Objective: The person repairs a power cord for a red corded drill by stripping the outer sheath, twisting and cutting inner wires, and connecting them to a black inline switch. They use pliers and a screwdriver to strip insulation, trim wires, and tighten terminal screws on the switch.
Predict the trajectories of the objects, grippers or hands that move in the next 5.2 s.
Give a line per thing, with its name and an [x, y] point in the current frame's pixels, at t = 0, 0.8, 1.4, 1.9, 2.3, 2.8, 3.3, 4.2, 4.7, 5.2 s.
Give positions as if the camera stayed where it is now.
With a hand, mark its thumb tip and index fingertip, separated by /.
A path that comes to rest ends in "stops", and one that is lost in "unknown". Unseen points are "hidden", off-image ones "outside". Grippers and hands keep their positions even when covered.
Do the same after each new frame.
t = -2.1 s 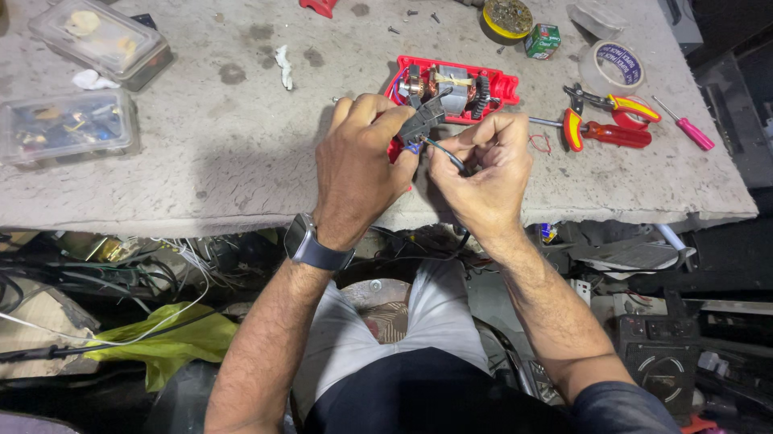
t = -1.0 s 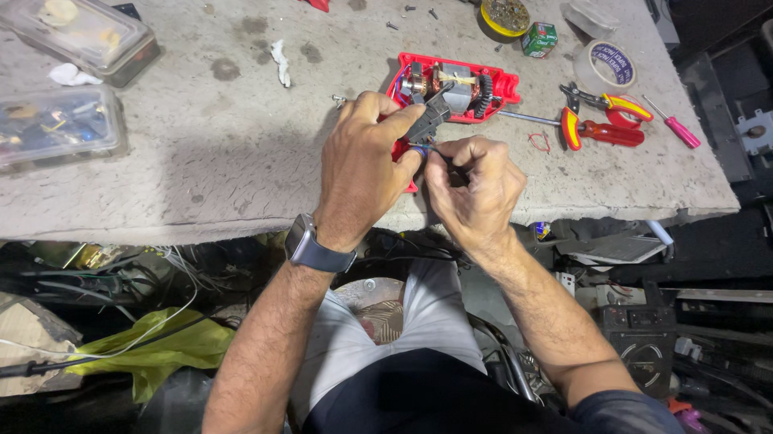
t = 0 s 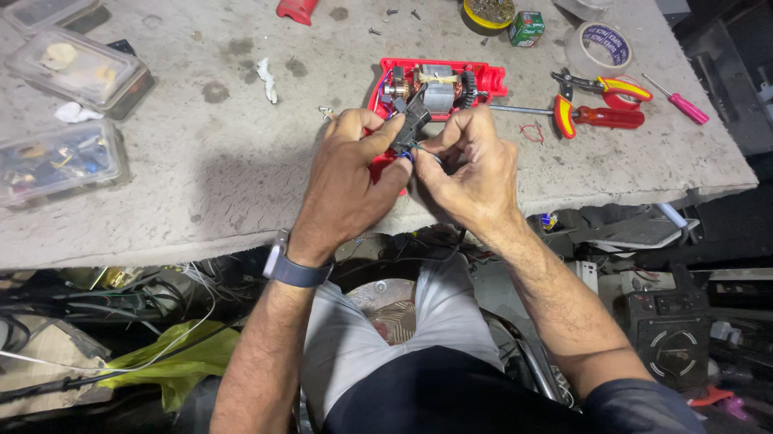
black trigger switch: [411, 124] [408, 126] [400, 131] [410, 111] [395, 113] [387, 119] stops
black power cord: [449, 169] [444, 252] [436, 250] [429, 248] [416, 191] [409, 206] stops
long red-handled screwdriver: [575, 115] [575, 115] [575, 115] [575, 115] [575, 115] [584, 125] [517, 214] [487, 210] [492, 200] [491, 200]
left hand: [401, 166]/[400, 121] [398, 144]/[382, 111] [386, 149]/[382, 151] [407, 128]/[399, 125] [392, 121]/[381, 119] [370, 131]/[366, 124] [369, 130]/[366, 121] [372, 132]/[367, 127] stops
right hand: [422, 150]/[453, 139] [409, 161]/[448, 130] [409, 174]/[416, 158] [405, 166]/[408, 147] [526, 131]/[541, 120] [596, 137]/[607, 116] [526, 236]/[549, 217] [489, 231]/[516, 221] [499, 215]/[514, 206] [493, 222]/[527, 203]

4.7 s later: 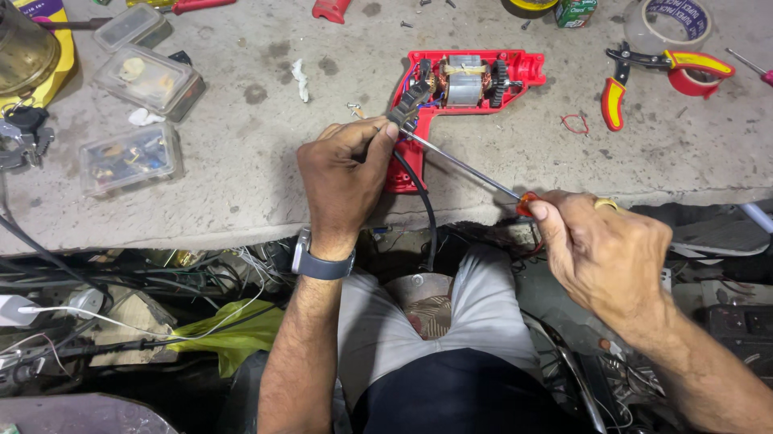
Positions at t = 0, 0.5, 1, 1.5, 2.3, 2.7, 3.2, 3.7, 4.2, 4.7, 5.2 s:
black trigger switch: [408, 106] [405, 108] [402, 104] [399, 111] [405, 108] [403, 113] [399, 107] [406, 108] [409, 125] [422, 127] [447, 116]
black power cord: [426, 203] [424, 200] [417, 189] [419, 199] [420, 202] [419, 204] [403, 197] [408, 202] [412, 211] [428, 169] [437, 179]
long red-handled screwdriver: [513, 195] [513, 195] [512, 188] [505, 201] [497, 195] [484, 203] [477, 196] [487, 197] [634, 165] [630, 98] [630, 98]
left hand: [390, 128]/[386, 124] [391, 130]/[385, 124] [388, 126]/[385, 121] [386, 127]/[380, 123] [390, 130]/[383, 107] [389, 134]/[387, 109] [386, 136]/[386, 107] [391, 135]/[390, 107] [396, 148]/[386, 119] [427, 181]/[418, 159] [443, 185]/[428, 159]
right hand: [527, 212]/[545, 202] [519, 220]/[559, 200] [523, 214]/[556, 204] [528, 207]/[525, 210] [531, 239]/[504, 200] [523, 254]/[491, 209] [504, 239]/[493, 206] [515, 237]/[505, 206] [651, 181]/[662, 162] [503, 127]/[505, 116] [471, 97]/[475, 83]

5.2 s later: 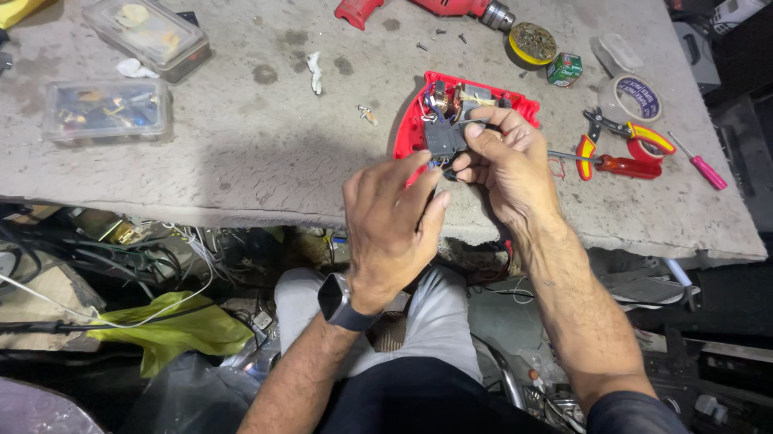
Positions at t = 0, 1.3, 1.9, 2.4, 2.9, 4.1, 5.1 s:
black trigger switch: [446, 139] [453, 73] [462, 84] [459, 87] hidden [461, 85] [453, 89]
black power cord: [437, 193] [473, 161] [471, 173] [463, 174] [468, 183] [459, 197] [474, 176]
left hand: [441, 200]/[434, 173] [434, 96]/[440, 64] [447, 108]/[449, 76] [451, 100]/[471, 73] [461, 101]/[480, 73] [454, 100]/[456, 88] [444, 111]/[445, 79]
right hand: [472, 126]/[476, 115] [454, 91]/[451, 67] [516, 106]/[512, 85] [480, 100]/[472, 99] [466, 104]/[465, 90] [449, 111]/[452, 101] [495, 98]/[491, 96]

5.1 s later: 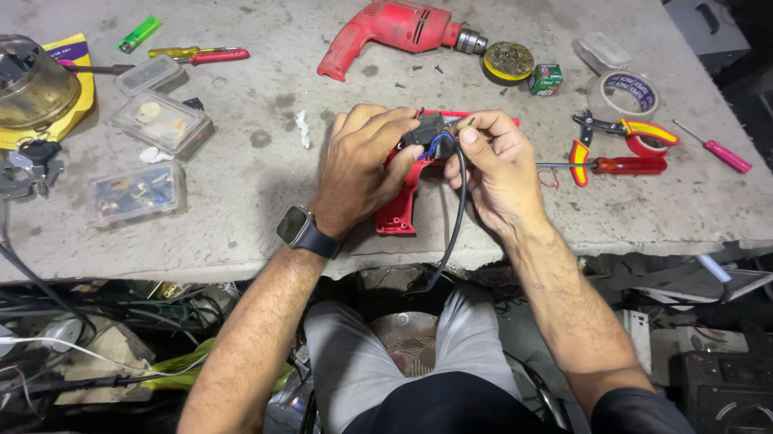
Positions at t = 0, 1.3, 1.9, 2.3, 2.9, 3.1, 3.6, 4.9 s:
black trigger switch: [424, 131] [425, 137] [429, 146] [430, 146] [431, 148] [429, 147] [424, 134] [423, 164]
black power cord: [461, 207] [458, 235] [466, 228] [469, 231] [511, 232] [502, 233] [467, 243] [477, 239]
left hand: [419, 153]/[414, 124] [412, 150]/[419, 120] [414, 154]/[425, 132] [415, 161]/[425, 132] [414, 159]/[425, 131] [410, 160]/[421, 131] [409, 152]/[415, 118] [411, 190]/[413, 117]
right hand: [468, 131]/[465, 129] [439, 171]/[440, 145] [468, 168]/[449, 175] [453, 178]/[453, 176] [461, 157]/[461, 156] [452, 171]/[453, 145] [420, 188]/[436, 184] [441, 167]/[446, 157]

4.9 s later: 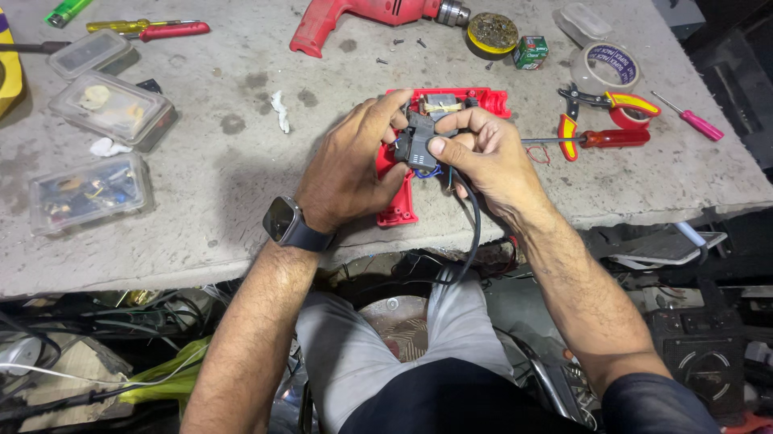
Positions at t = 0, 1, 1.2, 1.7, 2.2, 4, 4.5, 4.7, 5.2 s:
black trigger switch: [418, 141] [465, 151] [469, 155] [483, 160] [472, 196] [471, 204] stops
black power cord: [476, 217] [487, 226] [491, 231] [496, 239] [473, 243] [469, 255] [464, 254] [458, 259] [458, 259]
red and yellow wire-stripping pliers: [588, 107] [588, 107] [588, 107] [588, 107] [588, 107] [687, 145] [532, 399] [527, 314] [505, 293]
left hand: [406, 169]/[409, 89] [418, 171]/[406, 113] [450, 179]/[436, 150] [475, 187]/[462, 158] [485, 262]/[470, 227] [468, 271]/[477, 253] [463, 269]/[466, 253] stops
right hand: [436, 144]/[440, 133] [482, 164]/[476, 142] [485, 167]/[478, 149] [495, 214]/[489, 189] [485, 242]/[480, 212] [674, 200]/[702, 188] outside/[494, 360] [517, 353]/[513, 290] [502, 335]/[491, 270]

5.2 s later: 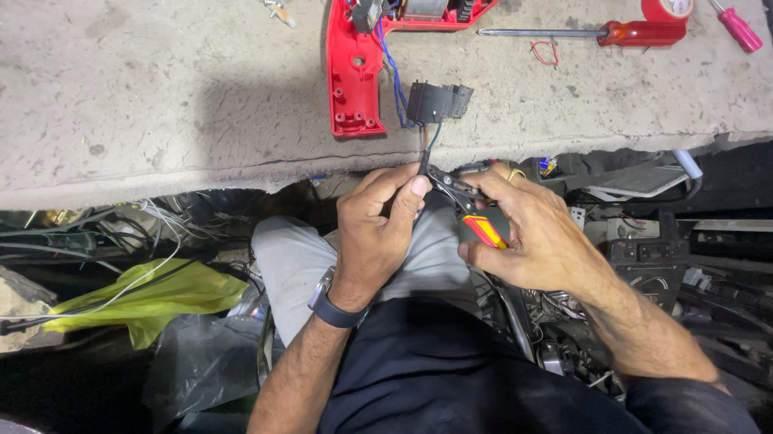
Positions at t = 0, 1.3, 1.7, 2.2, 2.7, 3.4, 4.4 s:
black trigger switch: [436, 102] [431, 111] stops
black power cord: [423, 169] [411, 168] [414, 167] [408, 179] [405, 171] stops
red and yellow wire-stripping pliers: [473, 211] [461, 216] [461, 216] [466, 213] [450, 222] [446, 217] [455, 217]
left hand: [424, 181]/[425, 164] [412, 184]/[416, 168] [416, 182]/[420, 169] [417, 194]/[406, 174] [398, 183]/[408, 193] [404, 176]/[407, 181] [409, 181]/[409, 170]
right hand: [465, 255]/[460, 184] [459, 262]/[449, 202] [470, 257]/[459, 198] [473, 248]/[459, 202] [455, 263]/[436, 209] [458, 252]/[437, 201] [464, 252]/[445, 196]

